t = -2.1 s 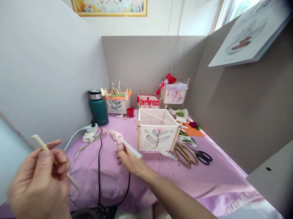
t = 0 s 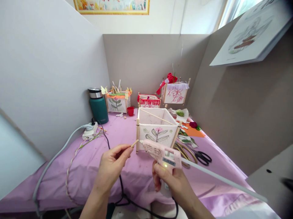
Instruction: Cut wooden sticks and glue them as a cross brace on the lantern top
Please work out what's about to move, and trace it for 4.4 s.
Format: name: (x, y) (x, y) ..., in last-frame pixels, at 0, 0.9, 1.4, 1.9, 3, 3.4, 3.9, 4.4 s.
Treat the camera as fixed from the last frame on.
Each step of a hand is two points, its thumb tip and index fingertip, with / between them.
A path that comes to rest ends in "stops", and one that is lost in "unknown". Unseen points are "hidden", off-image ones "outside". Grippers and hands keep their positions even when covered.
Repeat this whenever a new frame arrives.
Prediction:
pink hot glue gun: (163, 155) (158, 153) (157, 152) (163, 151) (157, 154) stops
right hand: (154, 164)/(157, 184) (146, 163)/(147, 172) (145, 160)/(142, 159) (150, 159)/(147, 163) (148, 161)/(146, 173) stops

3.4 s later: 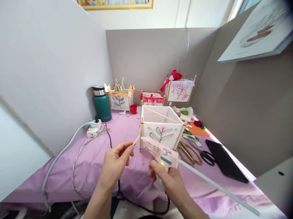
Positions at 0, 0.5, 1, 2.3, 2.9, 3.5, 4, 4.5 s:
pink hot glue gun: (162, 153) (162, 153) (162, 152) (151, 164) (154, 162) (154, 162) (153, 161) (155, 160)
thin wooden stick: (133, 145) (134, 146) (133, 145) (109, 131) stops
left hand: (134, 145)/(135, 146) (134, 145)/(137, 148) (133, 145)/(137, 147) (97, 116)/(97, 115) (96, 117)/(96, 117) (96, 116)/(97, 119) (96, 116)/(98, 121) (99, 118)/(97, 121)
right hand: (151, 160)/(151, 171) (151, 160)/(151, 171) (151, 159)/(151, 172) (142, 175)/(144, 191) (144, 172)/(146, 187) (145, 170)/(147, 187) (144, 170)/(147, 186) (146, 168)/(147, 182)

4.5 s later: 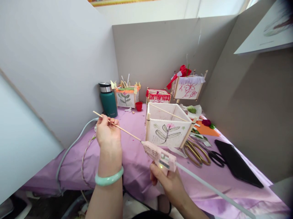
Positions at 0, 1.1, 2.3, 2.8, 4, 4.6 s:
pink hot glue gun: (161, 157) (125, 128) (130, 132) stops
thin wooden stick: (117, 126) (33, 123) (168, 94) (163, 103) (160, 115) (159, 116)
left hand: (106, 114)/(104, 117) (9, 111)/(4, 103) (179, 82)/(181, 82) (175, 95)/(177, 98) (173, 107)/(175, 108) (171, 108)/(174, 109)
right hand: (152, 164)/(153, 178) (129, 136)/(130, 131) (187, 98)/(185, 103) (179, 102)/(178, 106) (179, 105)/(177, 102) (179, 105)/(175, 102)

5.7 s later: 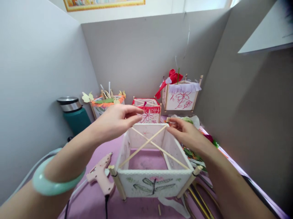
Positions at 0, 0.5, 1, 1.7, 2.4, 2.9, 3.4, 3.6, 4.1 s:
thin wooden stick: (146, 144) (138, 149) (130, 158) (132, 156) (142, 147) (143, 146) (144, 146) (136, 151) (136, 151)
left hand: (144, 119)/(145, 118) (108, 177)/(110, 165) (113, 175)/(116, 173) (111, 178)/(112, 170) (162, 130)/(161, 129) (160, 131)/(165, 131) (162, 127)/(163, 126) (148, 112)/(148, 110) (104, 186)/(111, 170)
right hand: (168, 127)/(166, 120) (144, 143)/(141, 149) (136, 153)/(134, 162) (138, 148)/(134, 154) (168, 119)/(164, 121) (168, 119)/(164, 122) (169, 120)/(166, 119) (179, 121)/(175, 121) (202, 175)/(184, 170)

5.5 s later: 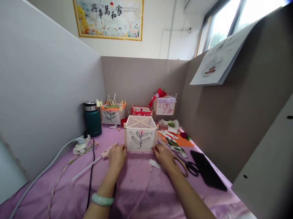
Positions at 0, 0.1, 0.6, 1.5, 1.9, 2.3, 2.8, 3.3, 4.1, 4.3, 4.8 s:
pink hot glue gun: (107, 153) (107, 153) (107, 153) (107, 153) (107, 153) (107, 153) (111, 152) (110, 150) (108, 134) (106, 133) (106, 137)
left hand: (125, 148)/(125, 150) (125, 147)/(125, 147) (139, 121)/(142, 121) (142, 125)/(142, 123) (138, 116)/(140, 115) (110, 137)/(110, 140) (121, 161)/(118, 158) (117, 157)/(114, 154) (111, 142)/(111, 137) (112, 139)/(110, 136) (121, 148)/(119, 148)
right hand: (153, 148)/(155, 152) (153, 148)/(155, 151) (153, 148)/(154, 152) (154, 148)/(154, 151) (153, 148)/(155, 151) (153, 148)/(155, 152) (153, 148)/(155, 153) (153, 148)/(155, 152) (153, 148)/(155, 153) (153, 148)/(154, 152) (157, 153)/(157, 154)

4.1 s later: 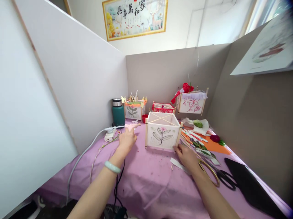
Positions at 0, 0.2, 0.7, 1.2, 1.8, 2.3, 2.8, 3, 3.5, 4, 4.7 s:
white lantern with leaf and pink flower drawing: (163, 131) (163, 131) (163, 131) (163, 131) (159, 129) (151, 120) (154, 124) (155, 124) (155, 121) (153, 122) (153, 125)
gold-handled scissors: (207, 170) (207, 170) (207, 170) (207, 170) (196, 159) (196, 158) (199, 157) (188, 159) (174, 158) (169, 153) (172, 157)
left hand: (134, 135)/(133, 130) (134, 132)/(132, 129) (143, 141)/(140, 141) (167, 157)/(167, 150) (147, 136)/(146, 140) (142, 128)/(140, 132) (146, 133)/(144, 131) (166, 149)/(166, 152) (156, 137)/(154, 139) (143, 130)/(141, 132) (140, 131)/(138, 132)
right hand: (175, 147)/(176, 151) (175, 147)/(176, 151) (179, 152)/(179, 154) (188, 160)/(188, 159) (197, 163)/(197, 164) (197, 163)/(197, 163) (201, 161)/(198, 162) (189, 160)/(188, 162) (179, 161)/(179, 162) (173, 147)/(175, 150) (179, 144)/(180, 146)

